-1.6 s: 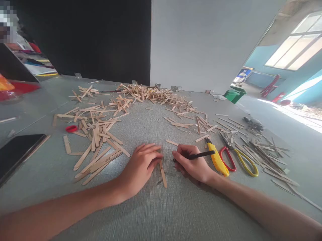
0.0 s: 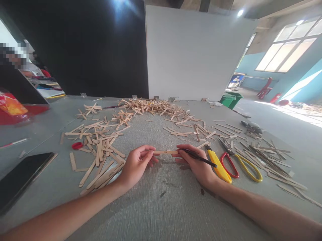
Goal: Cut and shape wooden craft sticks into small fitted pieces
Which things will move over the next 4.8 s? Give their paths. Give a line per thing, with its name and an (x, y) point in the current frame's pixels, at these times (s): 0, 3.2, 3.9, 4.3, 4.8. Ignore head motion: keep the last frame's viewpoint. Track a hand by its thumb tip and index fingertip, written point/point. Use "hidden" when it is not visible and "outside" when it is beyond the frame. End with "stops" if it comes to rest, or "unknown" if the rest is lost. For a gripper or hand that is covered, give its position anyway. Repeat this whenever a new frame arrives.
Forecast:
wooden craft stick: (165, 153) (152, 157) (164, 185) (166, 191) (168, 192)
black pen: (197, 157) (161, 163) stops
yellow utility knife: (218, 165) (218, 165) (218, 165) (213, 157) (209, 150)
left hand: (156, 149)/(157, 151) (147, 146)/(146, 149) (162, 166)/(165, 173) (162, 168)/(168, 174) (164, 175)/(166, 180)
right hand: (178, 149)/(177, 148) (271, 187)/(259, 167) (190, 157)/(181, 160) (203, 158)/(189, 152) (220, 165)/(212, 167)

